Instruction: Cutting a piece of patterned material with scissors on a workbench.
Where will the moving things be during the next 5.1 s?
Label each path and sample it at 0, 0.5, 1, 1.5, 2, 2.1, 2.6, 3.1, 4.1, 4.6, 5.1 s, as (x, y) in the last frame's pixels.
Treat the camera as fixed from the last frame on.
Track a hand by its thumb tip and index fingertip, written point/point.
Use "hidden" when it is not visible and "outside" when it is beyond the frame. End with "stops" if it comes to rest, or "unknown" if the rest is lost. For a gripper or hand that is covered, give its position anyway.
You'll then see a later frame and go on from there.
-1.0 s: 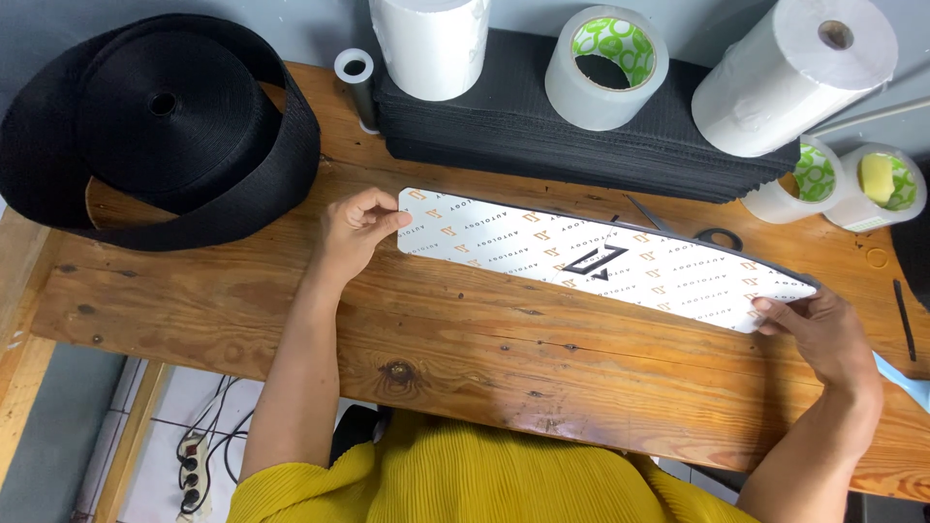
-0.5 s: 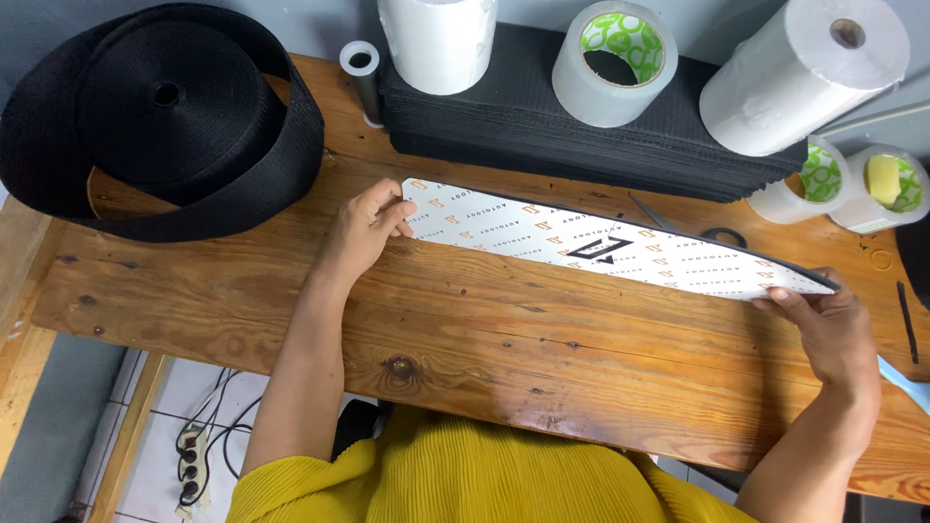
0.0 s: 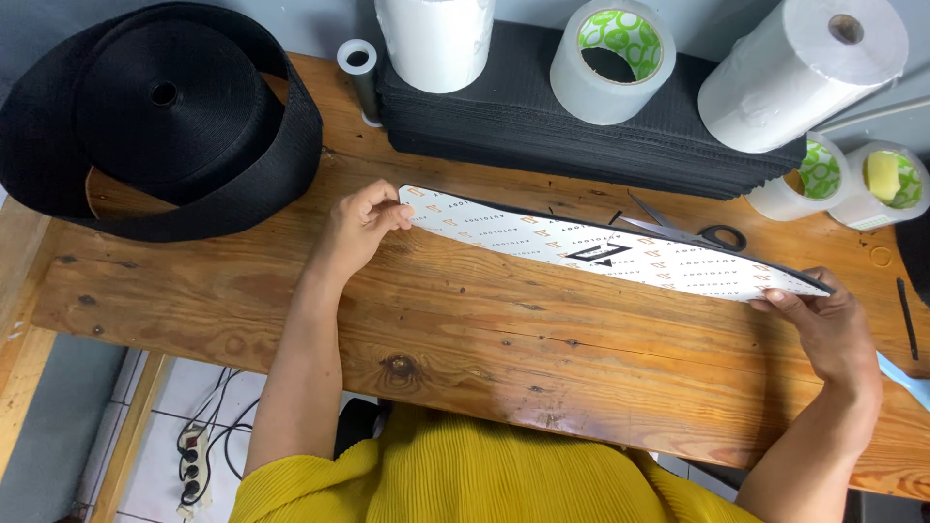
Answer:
long strip with a white logo-patterned face and black back: (599, 251) (609, 246) (608, 257) (599, 247) (558, 246) (556, 247) (553, 246) (556, 246) (595, 242) (583, 242) (569, 239)
left hand: (410, 208)/(394, 218) (427, 210)/(424, 213) (431, 217)/(425, 221) (408, 212)/(398, 219) (367, 214)/(359, 219) (365, 214)/(357, 220) (364, 213)/(357, 221) (366, 216)/(358, 221) (405, 212)/(402, 217) (391, 208)/(385, 212) (376, 196)/(377, 180)
right hand: (774, 292)/(785, 292) (784, 274)/(786, 268) (772, 283)/(768, 280) (777, 278)/(781, 274) (735, 277)/(755, 300) (734, 280)/(738, 286) (730, 281)/(735, 286) (735, 280)/(741, 287) (776, 266)/(784, 280) (763, 269)/(773, 287) (751, 271)/(769, 290)

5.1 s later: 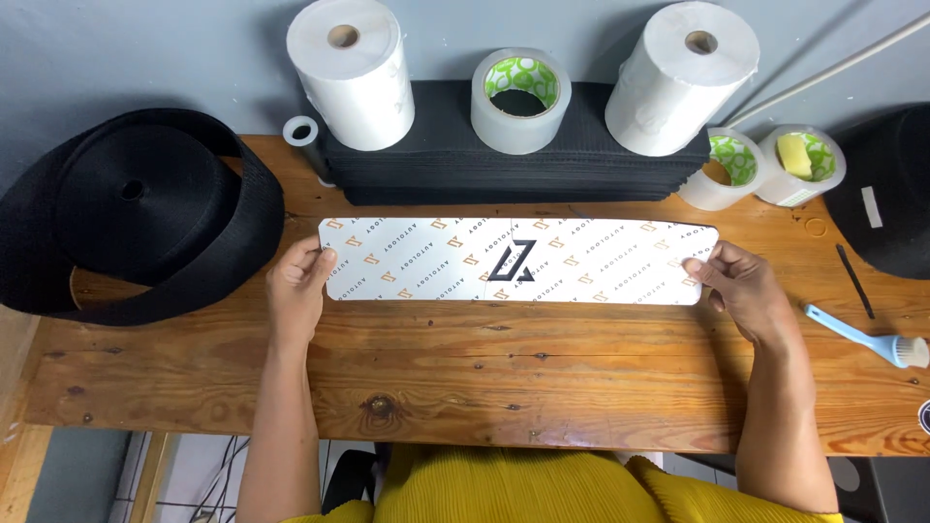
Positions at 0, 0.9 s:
left hand: (332, 252)/(332, 237) (342, 264)/(345, 252)
right hand: (688, 264)/(708, 278) (691, 267)/(663, 259)

